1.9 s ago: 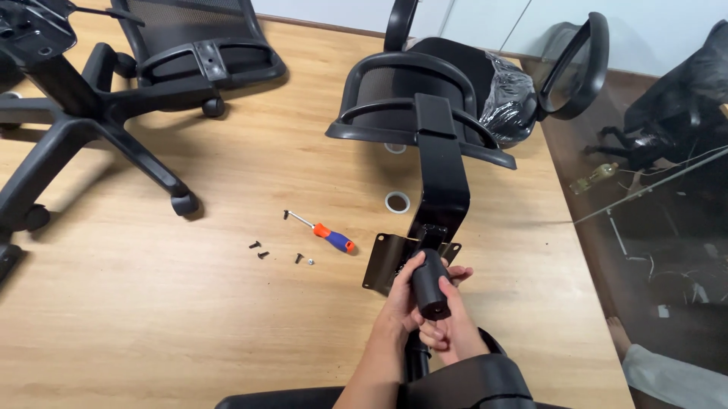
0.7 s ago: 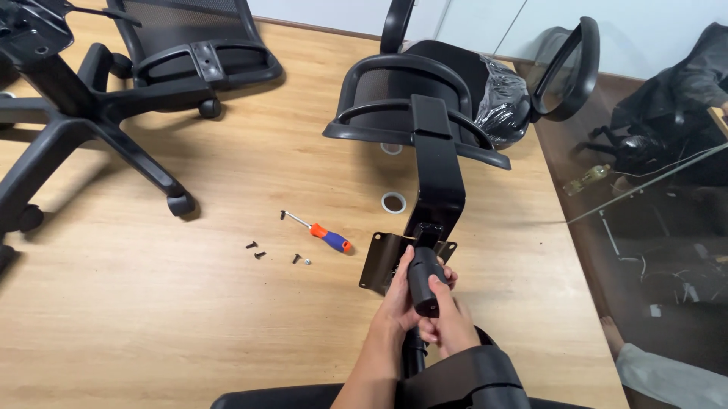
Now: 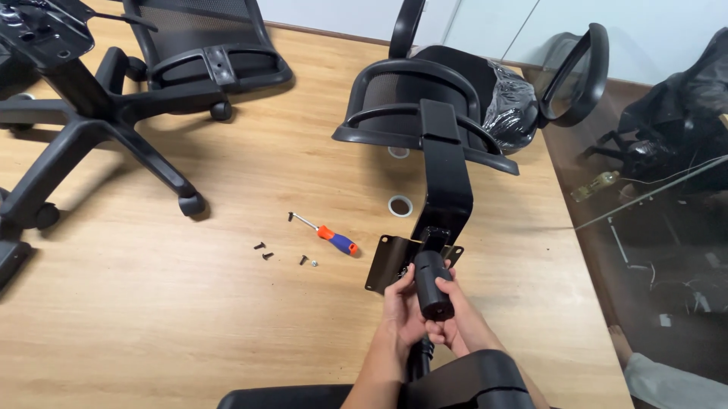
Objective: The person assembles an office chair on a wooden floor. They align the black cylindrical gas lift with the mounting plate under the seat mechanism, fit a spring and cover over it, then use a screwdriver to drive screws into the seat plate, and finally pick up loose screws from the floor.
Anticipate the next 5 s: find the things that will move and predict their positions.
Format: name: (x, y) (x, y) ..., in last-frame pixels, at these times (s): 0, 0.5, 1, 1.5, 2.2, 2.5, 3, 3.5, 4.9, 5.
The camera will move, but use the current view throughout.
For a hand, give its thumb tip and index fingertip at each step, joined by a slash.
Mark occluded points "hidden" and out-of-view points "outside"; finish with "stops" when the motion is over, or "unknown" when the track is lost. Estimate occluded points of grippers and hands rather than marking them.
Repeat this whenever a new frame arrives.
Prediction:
left hand: (408, 263)/(443, 261) (409, 258)/(442, 263) (416, 256)/(448, 266) (421, 258)/(444, 267) (416, 262)/(441, 274) (415, 259)/(442, 272) (407, 263)/(444, 272) (414, 263)/(436, 277) (424, 259)/(427, 273) (424, 257)/(423, 273)
right hand: (441, 280)/(436, 274) (432, 281)/(428, 303) (426, 283)/(423, 302) (418, 286)/(428, 281) (438, 279)/(420, 288) (419, 295)/(436, 296) (433, 288)/(420, 291) (419, 296)/(425, 296) (436, 286)/(421, 297) (441, 283)/(423, 293)

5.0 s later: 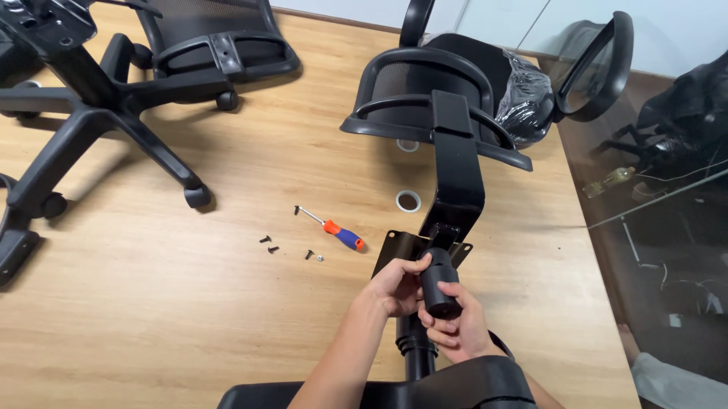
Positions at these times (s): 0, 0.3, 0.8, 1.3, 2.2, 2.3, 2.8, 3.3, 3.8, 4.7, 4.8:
black cylindrical tension knob: (440, 284) (438, 284) (435, 287) (434, 285) (431, 284) (425, 288) (428, 284) (423, 283) (419, 280) (424, 282) (426, 283)
office chair frame with backrest and wheeled base: (440, 241) (440, 241) (440, 241) (440, 241) (439, 247) (434, 250) (442, 254) (447, 254) (447, 256) (426, 250) (432, 253)
left hand: (428, 254)/(426, 270) (430, 257)/(436, 271) (421, 258)/(430, 272) (415, 255)/(445, 268) (410, 258)/(450, 274) (406, 262)/(442, 275) (412, 256)/(433, 278) (420, 252)/(427, 277) (409, 247)/(403, 284) (395, 253)/(397, 271) (365, 255)/(370, 264)
right hand: (445, 282)/(426, 292) (426, 282)/(427, 305) (436, 275)/(421, 294) (426, 279)/(422, 302) (422, 283)/(426, 305) (423, 286)/(419, 301) (436, 278)/(419, 288) (431, 271)/(412, 288) (448, 269)/(413, 285) (426, 265)/(448, 251) (395, 266)/(405, 252)

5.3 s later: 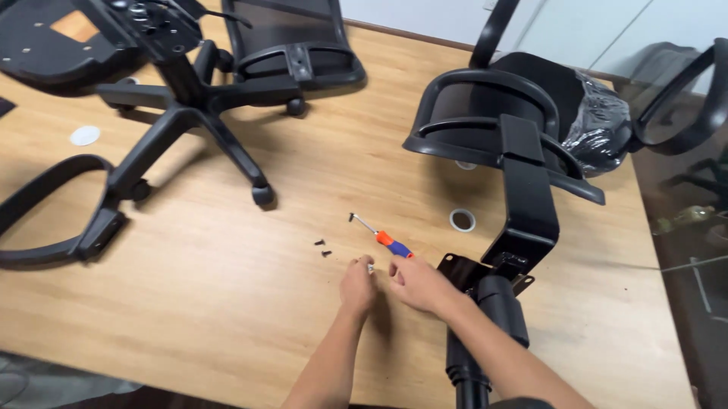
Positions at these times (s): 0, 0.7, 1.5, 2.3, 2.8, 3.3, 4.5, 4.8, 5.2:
orange and blue screwdriver: (386, 239) (386, 239) (386, 239) (389, 248) (388, 251) (396, 221) outside outside outside
small silver screw: (371, 268) (416, 292) (515, 346) (370, 260) (357, 264) hidden (512, 335) (505, 335) (505, 334)
left hand: (373, 274)/(370, 263) (404, 243)/(411, 246) (488, 304)/(485, 313) (362, 260)/(368, 259) (348, 264)/(354, 263) (380, 247)/(387, 247) (515, 338)/(525, 345) (505, 328)/(516, 338) (507, 329)/(519, 338)
right hand: (397, 280)/(397, 276) (401, 250)/(408, 239) (520, 364)/(523, 349) (389, 260)/(394, 252) (395, 263)/(397, 259) (387, 247)/(409, 245) outside outside outside

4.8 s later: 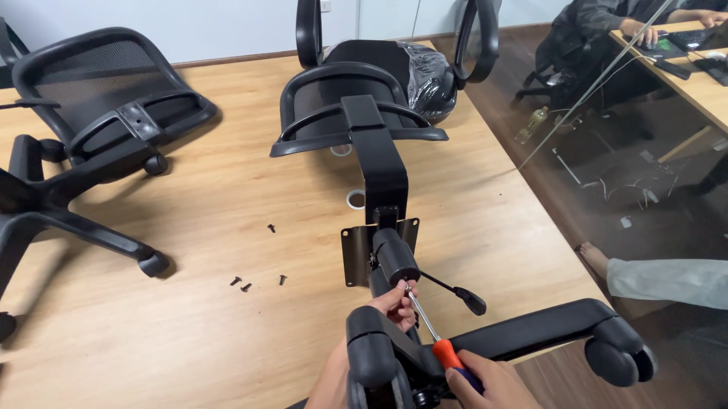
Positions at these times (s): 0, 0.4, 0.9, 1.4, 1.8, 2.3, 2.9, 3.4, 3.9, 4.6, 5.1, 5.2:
orange and blue screwdriver: (444, 351) (443, 349) (444, 345) (443, 342) (445, 335) (445, 341) (444, 338) (437, 343) stops
left hand: (401, 281)/(413, 284) (402, 280)/(415, 283) (405, 278)/(419, 284) (405, 281)/(420, 283) (405, 282)/(420, 285) (412, 285)/(425, 287) (412, 290)/(421, 291) (415, 291)/(429, 291) (416, 288)/(424, 301) (420, 298)/(430, 302) (420, 297)/(425, 315) (420, 301)/(435, 300)
right hand: (450, 371)/(459, 371) (449, 365)/(458, 377) (449, 364)/(461, 375) (449, 359)/(463, 370) (452, 354)/(461, 356) (448, 376)/(469, 339) (470, 356)/(461, 345) (471, 356)/(449, 352) (458, 366)/(463, 358) (468, 374)/(476, 351) (445, 374)/(467, 346) (468, 366)/(467, 349)

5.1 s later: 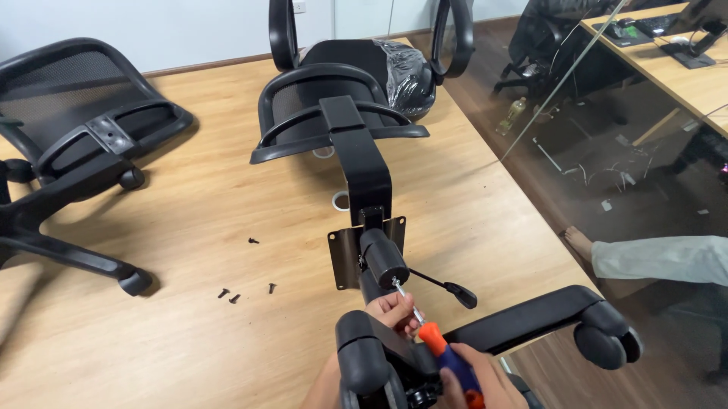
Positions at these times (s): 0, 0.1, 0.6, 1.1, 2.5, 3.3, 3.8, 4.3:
left hand: (410, 296)/(415, 313) (410, 300)/(425, 298) (406, 288)/(418, 297) (407, 289)/(416, 307) (406, 301)/(413, 315) (410, 306)/(424, 305) stops
right hand: (439, 371)/(458, 342) (461, 361)/(459, 344) (440, 375)/(459, 339) (436, 376)/(459, 337) (452, 357)/(454, 338) (441, 362)/(449, 333) stops

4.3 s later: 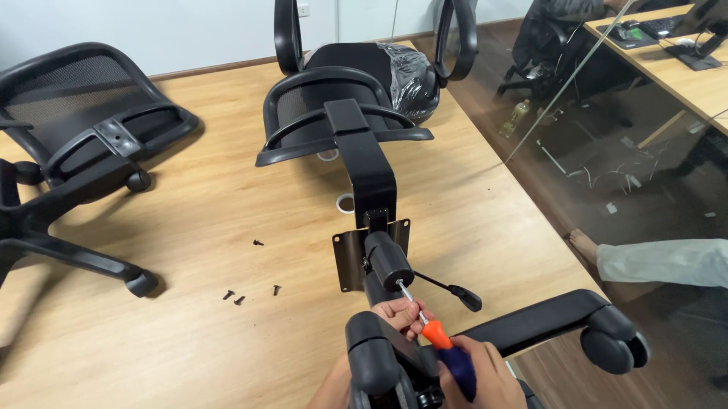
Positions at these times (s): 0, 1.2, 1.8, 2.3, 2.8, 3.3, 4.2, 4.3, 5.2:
orange and blue screwdriver: (436, 334) (437, 332) (431, 334) (439, 307) (344, 284) (265, 311) (254, 337) stops
left hand: (414, 300)/(423, 310) (421, 296)/(430, 315) (415, 294)/(419, 315) (414, 311)/(420, 299) (330, 256)/(349, 265) (282, 327)/(268, 319) (344, 291)/(339, 278) (346, 292)/(342, 274) (354, 269)/(360, 264)
right hand: (440, 366)/(456, 336) (437, 358)/(450, 334) (436, 355)/(441, 350) (450, 324)/(444, 314) (399, 306)/(387, 294) (394, 284)/(371, 295) (393, 366)/(387, 332) (411, 369)/(408, 346) (495, 336)/(496, 304)

